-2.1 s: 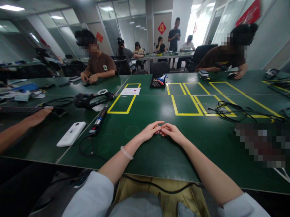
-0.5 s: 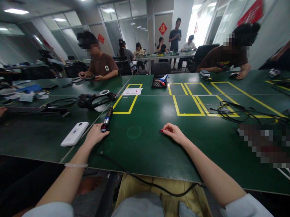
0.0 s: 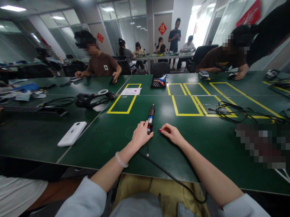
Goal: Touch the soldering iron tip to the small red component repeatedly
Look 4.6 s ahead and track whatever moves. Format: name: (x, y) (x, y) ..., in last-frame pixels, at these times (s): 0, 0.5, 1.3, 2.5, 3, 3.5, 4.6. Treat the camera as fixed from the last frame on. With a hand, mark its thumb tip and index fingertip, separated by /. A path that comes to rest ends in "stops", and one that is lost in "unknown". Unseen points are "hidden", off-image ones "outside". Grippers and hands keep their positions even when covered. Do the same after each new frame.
black corded soldering iron with blue label: (151, 118) (160, 119) (142, 118) (100, 120) (100, 120) (100, 120) (103, 119)
small red component: (160, 130) (160, 129) hidden (124, 121) (142, 126) (161, 130) (159, 132)
left hand: (152, 133)/(149, 122) (160, 134)/(158, 123) (142, 130)/(137, 120) (124, 122)/(125, 121) (163, 130)/(165, 124) (162, 131)/(159, 130) (106, 131)/(100, 125)

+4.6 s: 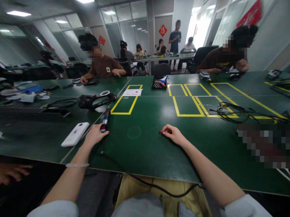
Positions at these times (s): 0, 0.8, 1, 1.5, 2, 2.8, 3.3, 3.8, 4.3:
black corded soldering iron with blue label: (106, 120) (162, 120) (162, 120) (160, 119) (119, 120) (106, 120) stops
left hand: (108, 131)/(103, 125) (161, 135)/(160, 123) (162, 136)/(160, 124) (161, 132)/(157, 121) (118, 130)/(114, 122) (128, 122)/(128, 122) (164, 130)/(164, 124) (164, 132)/(161, 131) (141, 128)/(142, 122)

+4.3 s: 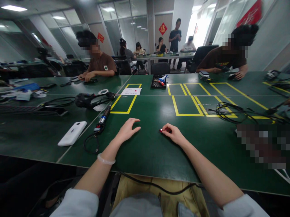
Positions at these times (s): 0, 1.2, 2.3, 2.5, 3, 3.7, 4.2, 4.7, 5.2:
black corded soldering iron with blue label: (103, 119) (157, 120) (137, 120) (119, 119) (108, 117) stops
left hand: (140, 128)/(140, 122) (160, 135)/(157, 122) (136, 132)/(133, 121) (118, 130)/(114, 121) (108, 127)/(103, 123) (165, 130)/(166, 125) (163, 130)/(160, 129) (139, 128)/(139, 121) (106, 130)/(104, 122)

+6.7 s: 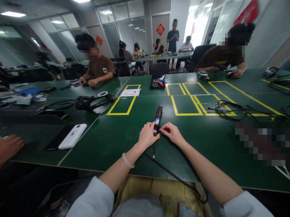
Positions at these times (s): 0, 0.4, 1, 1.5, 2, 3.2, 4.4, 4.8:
black corded soldering iron with blue label: (158, 120) (158, 120) (151, 119) (110, 119) (104, 118) (104, 120) (106, 119) (126, 118)
left hand: (158, 134)/(156, 123) (160, 134)/(156, 122) (152, 131)/(149, 120) (111, 128)/(106, 121) (103, 126)/(100, 126) (161, 131)/(159, 129) (108, 130)/(104, 121) (129, 129)/(126, 120)

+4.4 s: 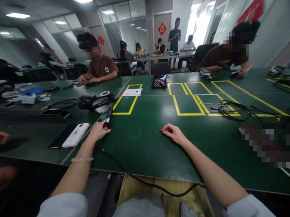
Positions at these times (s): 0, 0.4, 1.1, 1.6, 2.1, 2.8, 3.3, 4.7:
black corded soldering iron with blue label: (108, 119) (128, 118) (164, 120) (163, 118) (144, 118) (107, 119) stops
small red component: (161, 131) (161, 130) (164, 130) hidden hidden hidden (133, 125) (161, 132)
left hand: (110, 129)/(106, 121) (131, 129)/(128, 120) (163, 134)/(162, 121) (164, 131)/(160, 119) (144, 129)/(140, 119) (108, 127)/(103, 120) (133, 120)/(132, 122) (158, 132)/(160, 129)

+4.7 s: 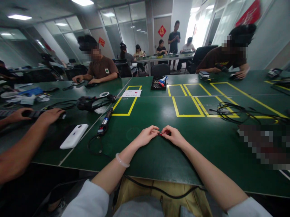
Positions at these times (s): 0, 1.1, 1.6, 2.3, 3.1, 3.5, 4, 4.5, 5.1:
black corded soldering iron with blue label: (106, 121) (123, 121) (158, 122) (159, 122) (127, 120) (106, 119) (106, 116) (104, 120) (104, 120)
left hand: (157, 133)/(159, 130) (126, 133)/(123, 126) (159, 137)/(157, 126) (162, 136)/(158, 124) (127, 130)/(123, 121) (105, 128)/(101, 121) (105, 125)/(101, 126) (164, 131)/(163, 121) (164, 133)/(161, 131)

